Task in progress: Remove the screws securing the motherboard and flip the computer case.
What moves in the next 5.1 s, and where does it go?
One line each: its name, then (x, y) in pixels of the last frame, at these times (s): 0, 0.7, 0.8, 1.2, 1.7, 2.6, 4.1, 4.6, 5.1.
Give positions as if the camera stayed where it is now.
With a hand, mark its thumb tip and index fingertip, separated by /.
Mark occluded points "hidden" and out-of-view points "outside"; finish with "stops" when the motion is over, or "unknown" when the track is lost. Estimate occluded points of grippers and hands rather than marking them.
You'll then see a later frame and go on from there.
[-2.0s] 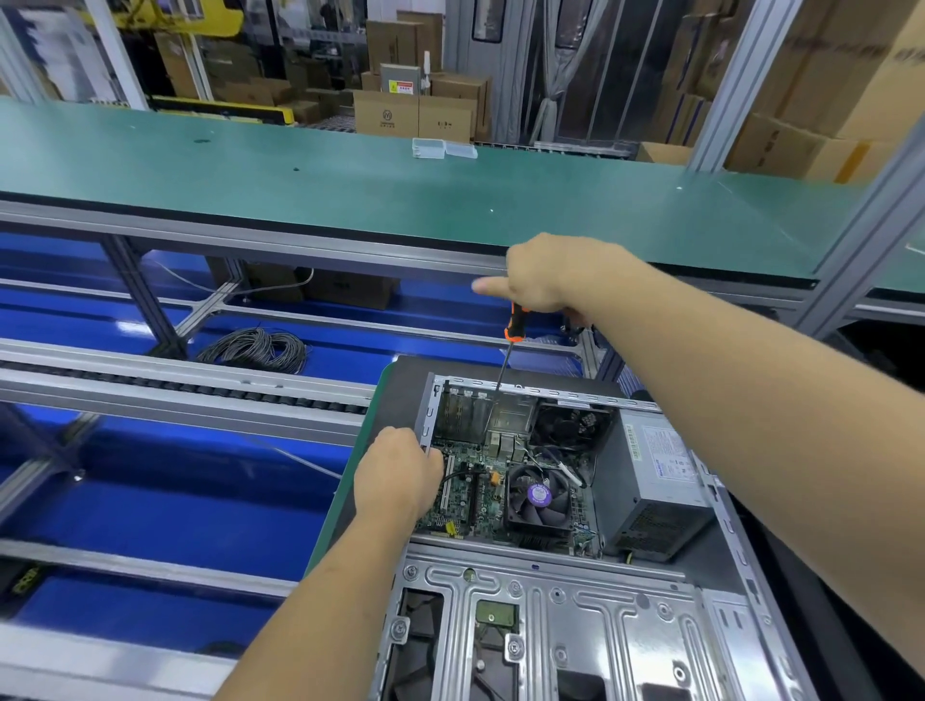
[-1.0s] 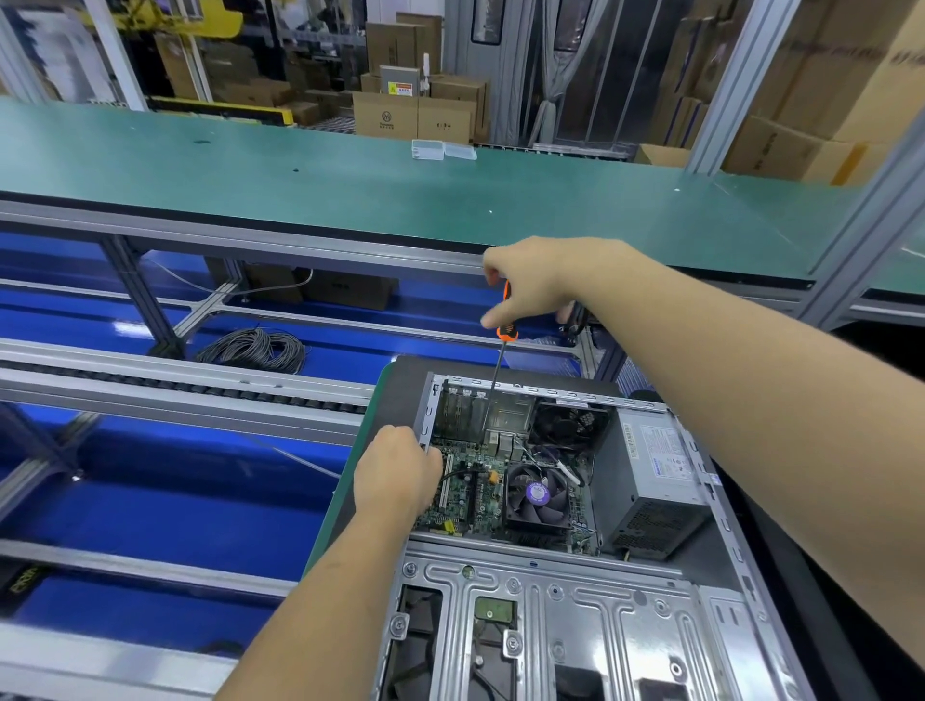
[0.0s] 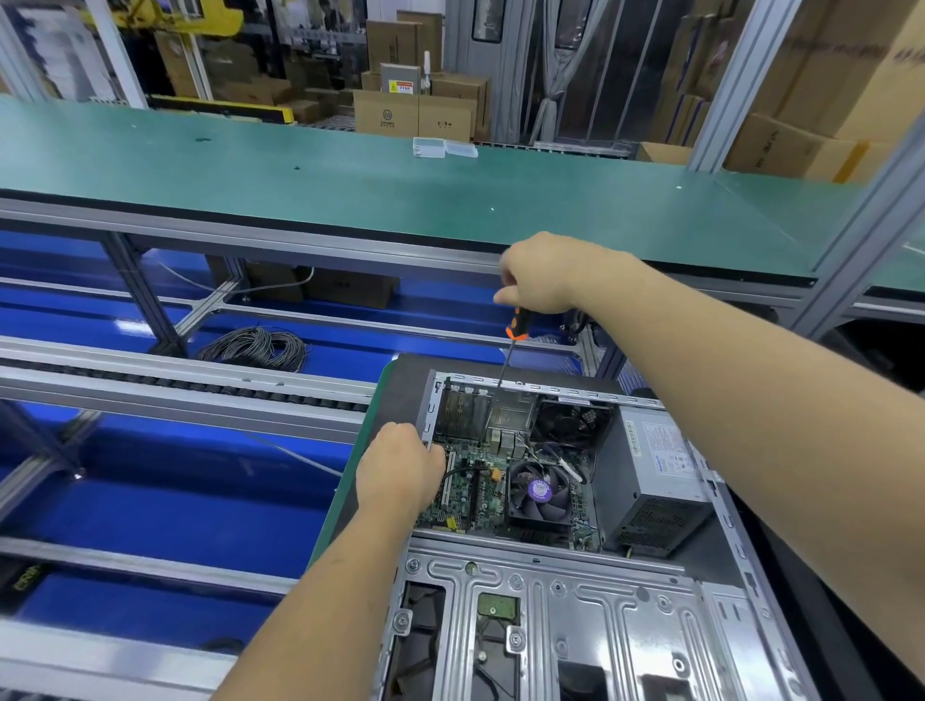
orange and black long screwdriver: (515, 340) (509, 338) (518, 338) (510, 340) (491, 336) (508, 333) (578, 271) (562, 285) (504, 344)
left hand: (422, 440)/(413, 454) (420, 440)/(413, 455) (421, 440)/(414, 455) (419, 414)/(420, 418) (473, 471)/(485, 456) (473, 477)/(488, 461) (467, 451)/(500, 467) (445, 431)/(465, 436) (412, 439)/(410, 471)
right hand: (497, 298)/(526, 295) (495, 316)/(503, 277) (491, 291)/(528, 289) (501, 315)/(502, 290) (476, 311)/(483, 282) (487, 279)/(517, 273) (577, 225)/(621, 128) (564, 245)/(607, 177) (508, 321)/(528, 272)

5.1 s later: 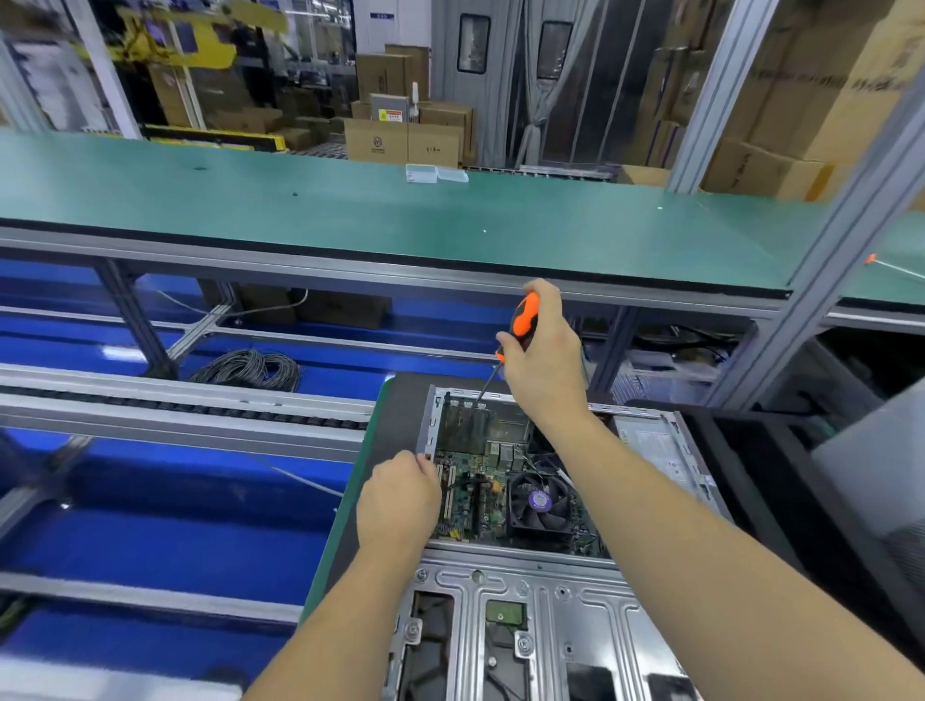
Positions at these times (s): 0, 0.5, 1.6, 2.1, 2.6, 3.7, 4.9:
orange and black long screwdriver: (502, 358) (505, 363) (473, 357) (479, 355) (466, 352) stops
left hand: (415, 452)/(413, 484) (413, 453)/(412, 480) (408, 461)/(413, 479) (405, 467)/(410, 474) (407, 465)/(411, 478) (411, 471)/(414, 475) (407, 464)/(412, 472)
right hand: (504, 336)/(523, 290) (508, 338)/(528, 291) (468, 332)/(478, 296) (468, 320)/(486, 298) (458, 313)/(466, 305) (461, 323)/(468, 302) (459, 314)/(477, 309)

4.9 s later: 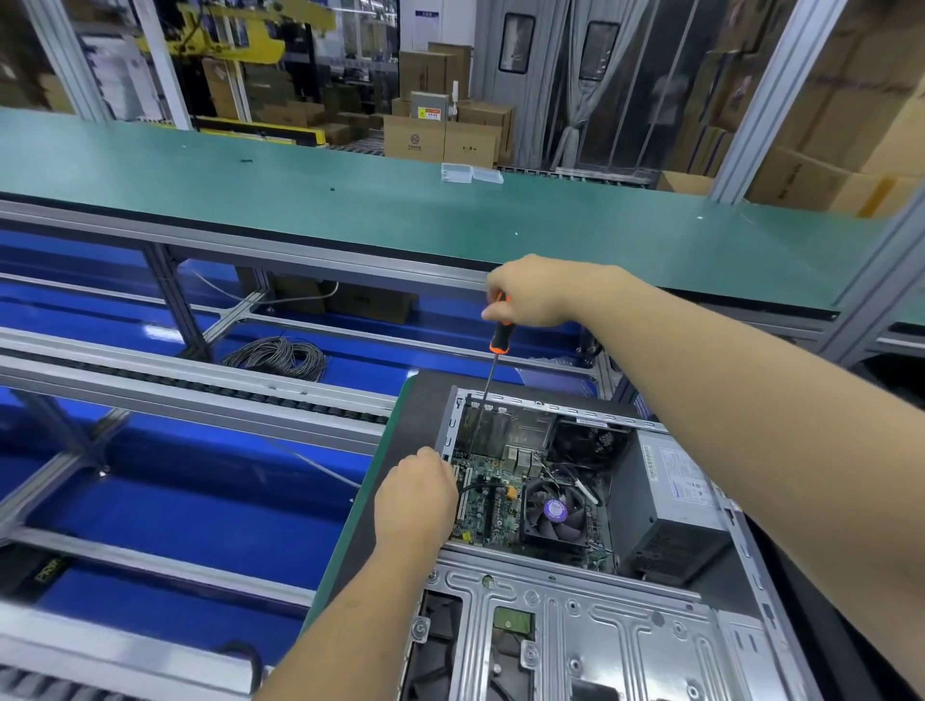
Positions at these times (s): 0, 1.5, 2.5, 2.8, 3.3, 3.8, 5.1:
orange and black long screwdriver: (497, 353) (494, 356) (620, 315) (743, 270) (882, 261) (824, 500) hidden
left hand: (425, 462)/(430, 470) (432, 454)/(430, 476) (495, 438)/(499, 461) (506, 458)/(540, 477) (573, 480)/(599, 484) (645, 513)/(646, 559) (887, 566)/(845, 592)
right hand: (486, 317)/(505, 313) (478, 331)/(481, 309) (618, 285)/(671, 201) (733, 229)/(806, 130) (894, 201)/outside (808, 423)/(796, 406) (778, 567)/(795, 556)

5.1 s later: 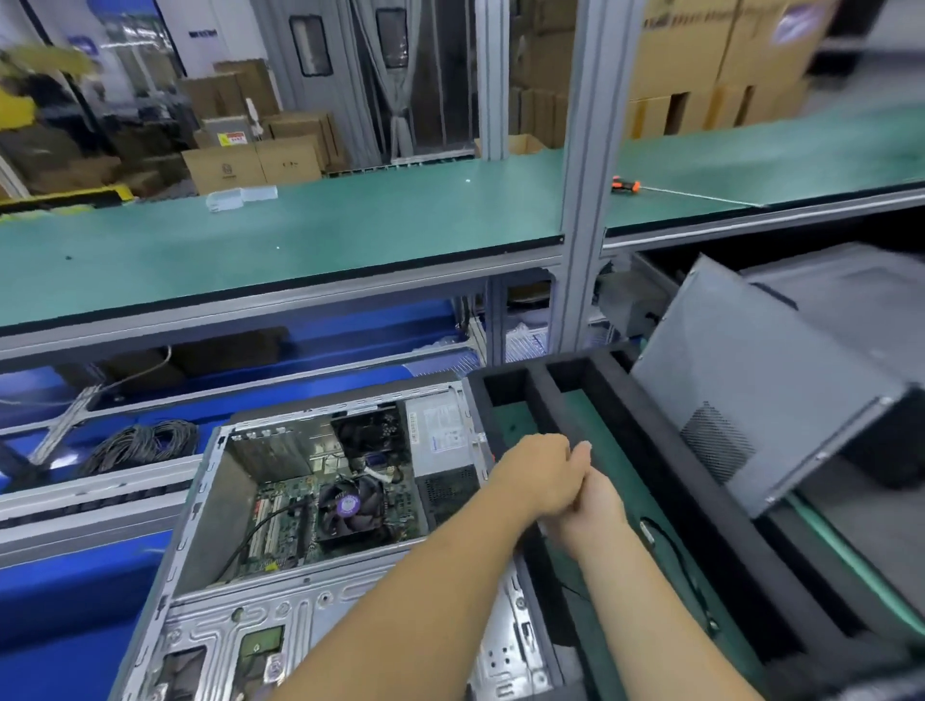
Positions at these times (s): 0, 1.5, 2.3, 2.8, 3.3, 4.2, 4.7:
open metal computer case: (347, 556) (347, 556) (330, 550) (320, 539) (322, 533) (320, 505) (322, 500)
green motherboard with CPU fan: (327, 515) (327, 515) (320, 493) (335, 481) (330, 471) (350, 471) (362, 472)
left hand: (582, 442)/(561, 477) (407, 478)/(400, 498) (324, 505)/(292, 559) (318, 484)/(315, 500) (364, 501)/(338, 466) (307, 488)/(271, 442) (306, 492)/(295, 429)
right hand: (535, 474)/(557, 456) (528, 404)/(515, 409) (446, 399)/(458, 388) (460, 410)/(474, 408) (462, 399)/(471, 413) (442, 415)/(471, 431) (428, 425)/(457, 428)

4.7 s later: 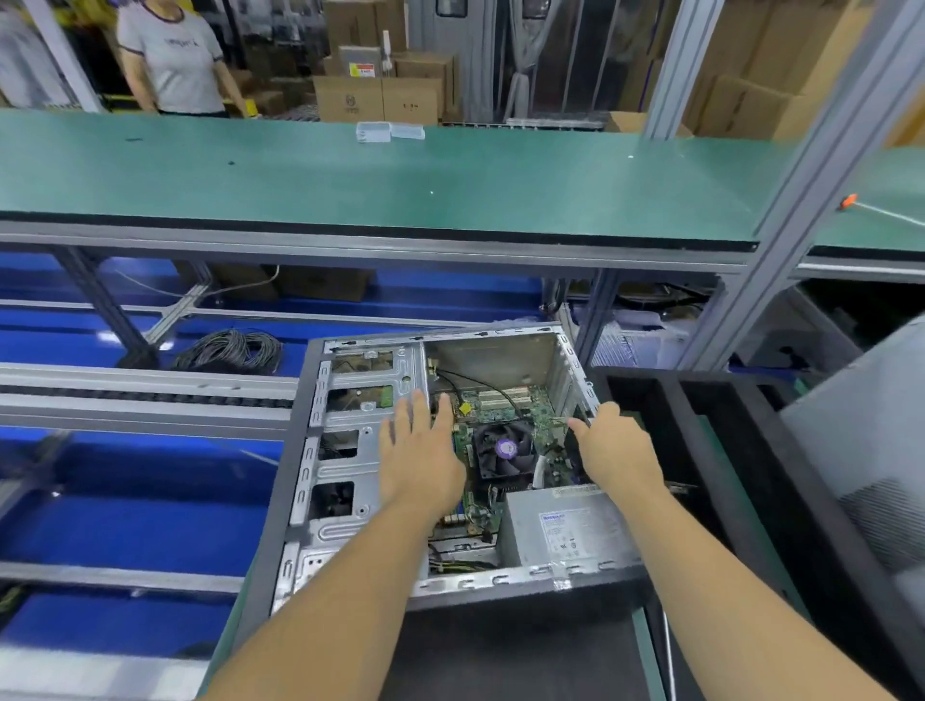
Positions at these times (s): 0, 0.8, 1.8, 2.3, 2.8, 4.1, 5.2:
open metal computer case: (460, 470) (459, 470) (464, 487) (477, 489) (489, 493) (485, 477) (485, 477)
green motherboard with CPU fan: (500, 451) (512, 465) (501, 500) (504, 516) (504, 528) (496, 519) (494, 509)
left hand: (439, 455)/(438, 388) (426, 439)/(419, 389) (393, 468)/(362, 418) (405, 441)/(386, 403) (343, 471)/(330, 412) (370, 437)/(341, 401) (370, 432)/(342, 394)
right hand: (573, 419)/(603, 430) (568, 360)/(590, 365) (580, 393)/(605, 412) (615, 439)/(640, 467) (608, 429)/(617, 437) (493, 571)/(468, 466) (471, 536)/(464, 452)

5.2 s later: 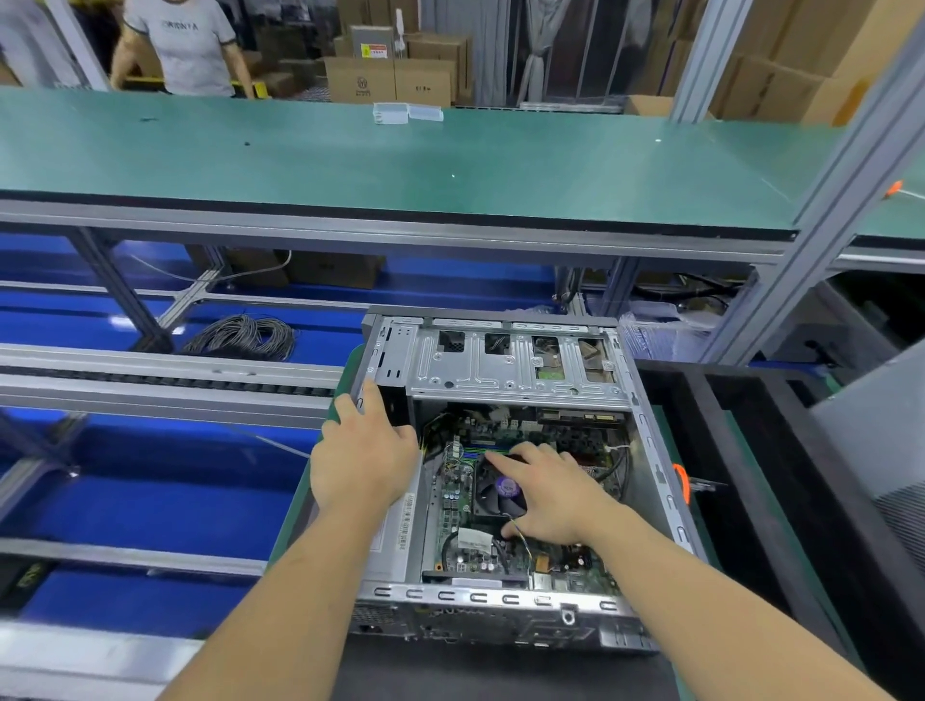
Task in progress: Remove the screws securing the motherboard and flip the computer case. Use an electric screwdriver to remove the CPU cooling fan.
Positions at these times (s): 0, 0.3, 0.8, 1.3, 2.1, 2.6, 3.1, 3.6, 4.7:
blue corded electric screwdriver: hidden hidden hidden hidden hidden hidden outside hidden (496, 382)
green motherboard with CPU fan: (517, 503) (516, 503) (516, 506) (516, 505) (495, 529) stops
left hand: (393, 423)/(364, 383) (392, 423)/(363, 383) (388, 429)/(360, 389) (388, 430)/(362, 390) (423, 481)/(418, 463) outside outside outside (425, 446)/(412, 471)
right hand: (494, 530)/(487, 444) (487, 539)/(479, 452) (493, 537)/(484, 457) (492, 535)/(485, 459) (494, 462)/(475, 455) outside outside outside (483, 344)/(474, 350)

